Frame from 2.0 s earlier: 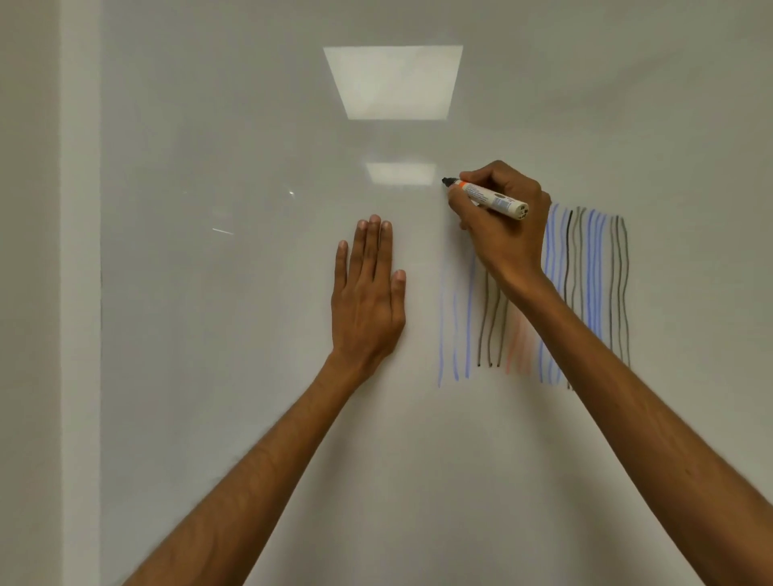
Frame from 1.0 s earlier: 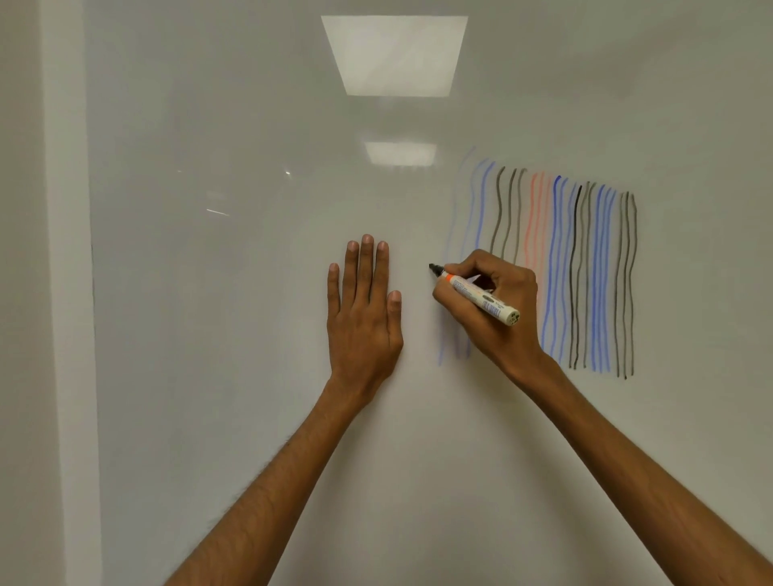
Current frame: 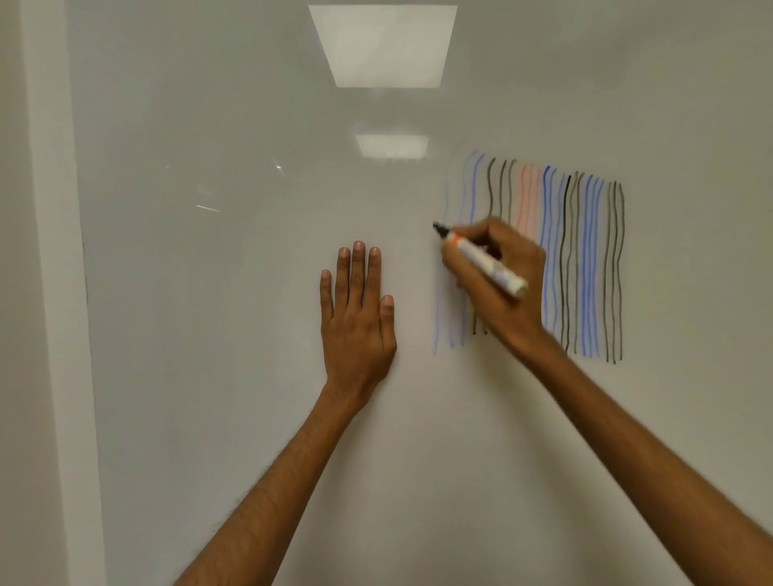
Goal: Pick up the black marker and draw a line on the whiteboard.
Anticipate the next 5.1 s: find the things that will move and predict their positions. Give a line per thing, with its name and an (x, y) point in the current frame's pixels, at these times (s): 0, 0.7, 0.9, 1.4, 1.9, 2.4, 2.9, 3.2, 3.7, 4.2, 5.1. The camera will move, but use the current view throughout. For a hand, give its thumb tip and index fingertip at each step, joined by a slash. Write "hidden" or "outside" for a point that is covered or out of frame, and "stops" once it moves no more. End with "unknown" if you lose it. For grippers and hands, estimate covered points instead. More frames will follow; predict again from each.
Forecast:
black-tipped marker with orange band: (482, 261) (452, 233) (455, 282) (450, 369) (464, 312) (457, 207) (451, 332) (452, 406) outside outside hidden
left hand: (380, 295)/(365, 251) (380, 295)/(363, 251) (381, 295)/(364, 251) (381, 296)/(363, 253) (381, 296)/(364, 254) (379, 297)/(364, 254) (380, 298)/(365, 255) (371, 305)/(361, 262) (396, 485)/(413, 424) outside outside
right hand: (450, 239)/(455, 245) (421, 223)/(428, 229) (424, 267)/(435, 272) (422, 351)/(435, 356) (435, 286)/(448, 291) (434, 190)/(436, 193) (423, 303)/(431, 310) (419, 358)/(427, 363) (391, 444)/(387, 445) outside outside

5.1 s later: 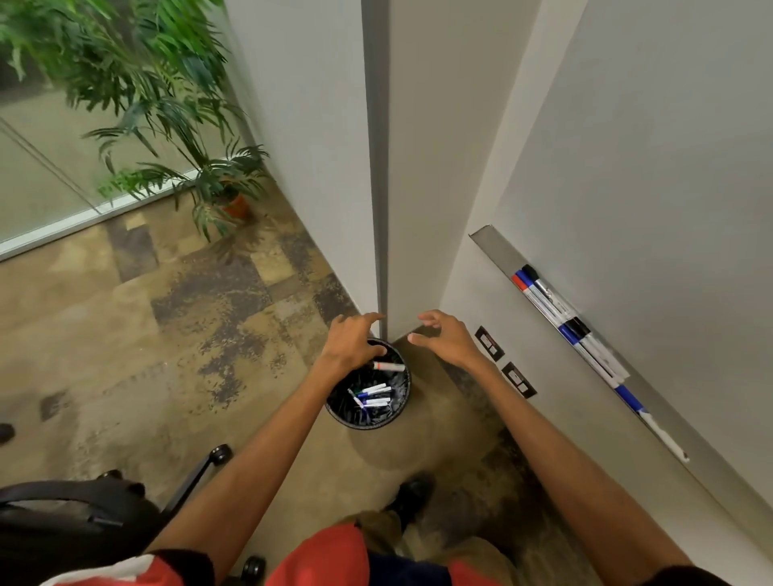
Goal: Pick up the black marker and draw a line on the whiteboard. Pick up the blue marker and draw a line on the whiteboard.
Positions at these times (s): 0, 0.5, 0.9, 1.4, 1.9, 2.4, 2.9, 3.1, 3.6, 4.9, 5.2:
left hand: (387, 349)/(381, 314) (433, 338)/(434, 323) (540, 362)/(540, 345) (712, 487)/(711, 489) outside outside outside outside outside unknown
right hand: (408, 338)/(418, 318) (450, 333)/(455, 325) (555, 358)/(559, 353) (770, 509)/(766, 503) outside outside outside outside outside unknown

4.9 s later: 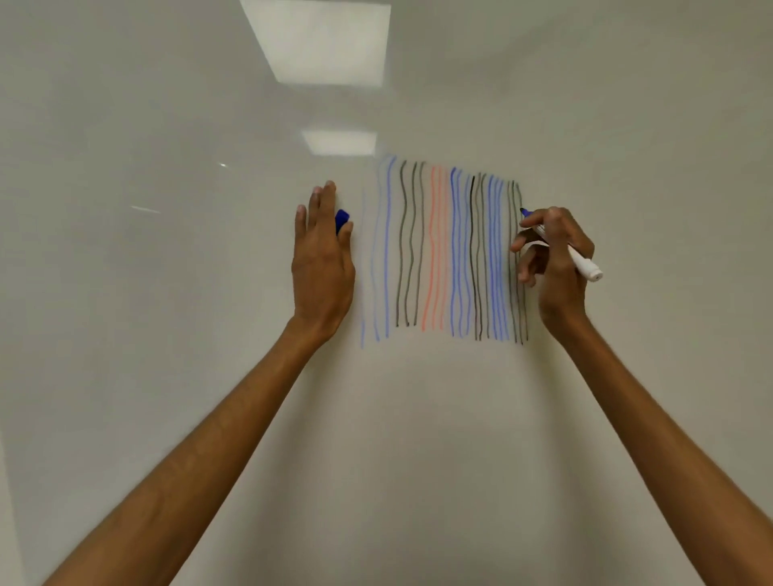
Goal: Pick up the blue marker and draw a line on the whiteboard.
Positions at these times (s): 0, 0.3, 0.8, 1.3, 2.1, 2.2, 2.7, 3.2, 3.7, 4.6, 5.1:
blue marker: (564, 245) (582, 211) (574, 221) (571, 214) (587, 288) (588, 296) (594, 328) (599, 335) (597, 218) (594, 236) (601, 299)
right hand: (551, 210)/(529, 226) (562, 193)/(558, 186) (540, 192)/(553, 192) (538, 187)/(548, 193) (546, 265)/(564, 277) (546, 275)/(565, 287) (546, 313)/(568, 327) (550, 328)/(569, 339) (558, 199)/(567, 207) (555, 218)/(564, 230) (557, 285)/(566, 299)

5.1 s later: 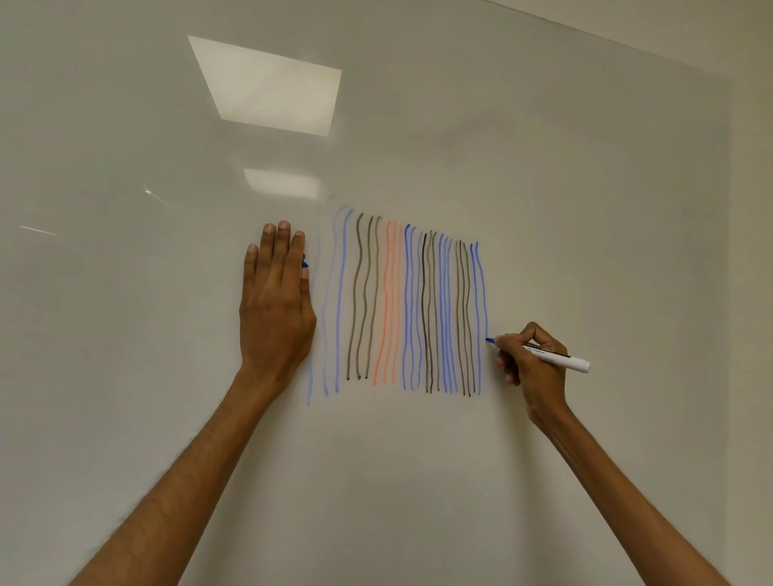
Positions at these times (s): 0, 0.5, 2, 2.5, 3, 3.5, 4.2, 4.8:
blue marker: (539, 354) (537, 392) (540, 289) (543, 338) (546, 394) (547, 412) (459, 526) outside
blue marker cap: (304, 262) (304, 263) (304, 265) (304, 265) (301, 263) (278, 280) (338, 537) outside
left hand: (296, 270)/(288, 232) (295, 269)/(288, 232) (294, 272)/(287, 233) (295, 272)/(284, 232) (293, 273)/(278, 234) (283, 286)/(275, 260) (341, 541)/(345, 527) outside
right hand: (500, 339)/(509, 353) (496, 386)/(511, 398) (506, 270)/(507, 276) (508, 319)/(508, 325) (510, 377)/(510, 386) (511, 394)/(513, 404) (425, 527)/(425, 512) outside

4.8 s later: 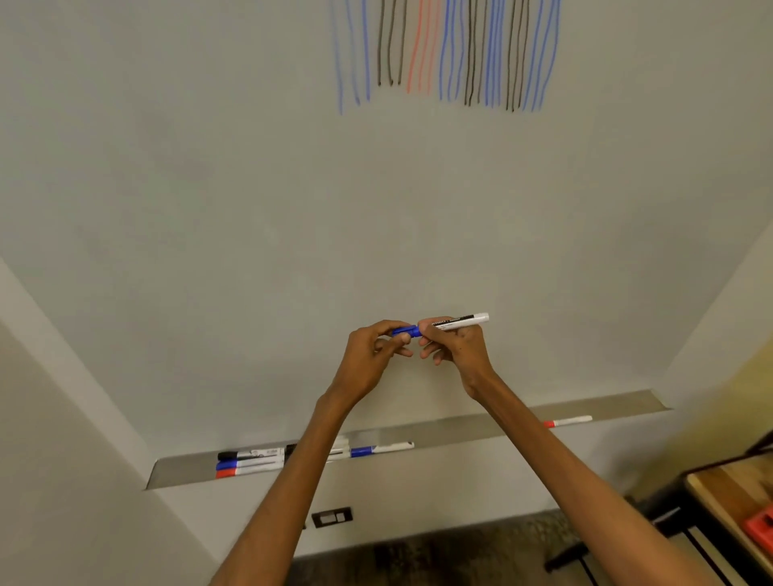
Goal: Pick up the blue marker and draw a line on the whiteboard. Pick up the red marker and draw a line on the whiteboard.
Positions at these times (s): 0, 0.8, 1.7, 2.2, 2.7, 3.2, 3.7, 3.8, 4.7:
blue marker: (447, 325) (422, 386) (390, 439) (386, 444) (374, 447) stops
blue marker cap: (406, 331) (387, 388) (367, 441) (365, 445) stops
red marker: (566, 420) (566, 420) (566, 420) (566, 420) (566, 420) (566, 420) (560, 422) (557, 421) (494, 380)
red marker cap: (548, 424) (548, 424) (548, 424) (548, 424) (548, 424) (548, 424) (545, 426) (541, 424) (464, 372)
left hand: (405, 333)/(410, 327) (389, 389)/(393, 386) (356, 449)/(364, 437) (357, 450)/(358, 437) (406, 437)/(408, 430) (511, 424)/(511, 416) (542, 423)/(540, 425) (539, 422)/(537, 422) (465, 375)/(466, 372)
right hand: (423, 327)/(419, 326) (404, 382)/(399, 386) (409, 433)/(400, 432) (407, 441)/(396, 438) (451, 430)/(444, 421) (556, 431)/(547, 412) (549, 427)/(546, 421) (544, 423)/(542, 419) (478, 372)/(480, 380)

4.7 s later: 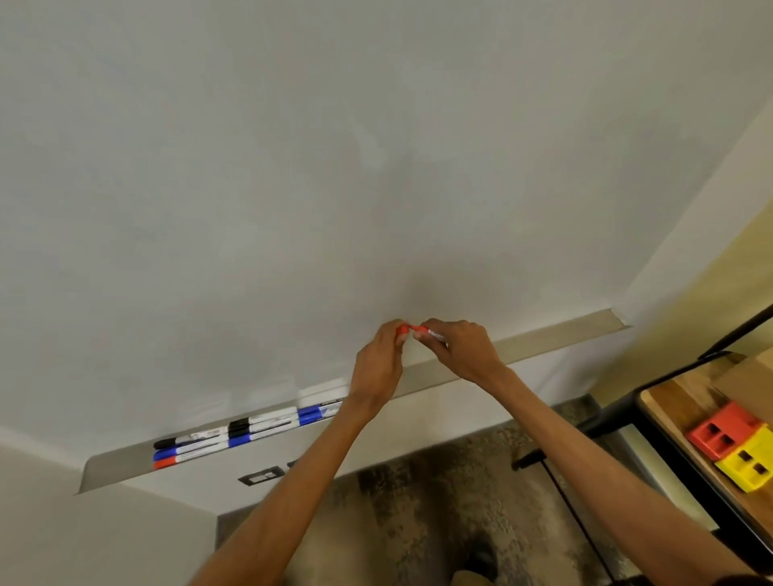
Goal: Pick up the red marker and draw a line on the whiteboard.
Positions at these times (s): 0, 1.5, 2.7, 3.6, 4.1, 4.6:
red marker: (436, 336) hidden outside outside outside hidden
red marker cap: (403, 330) outside outside outside outside outside

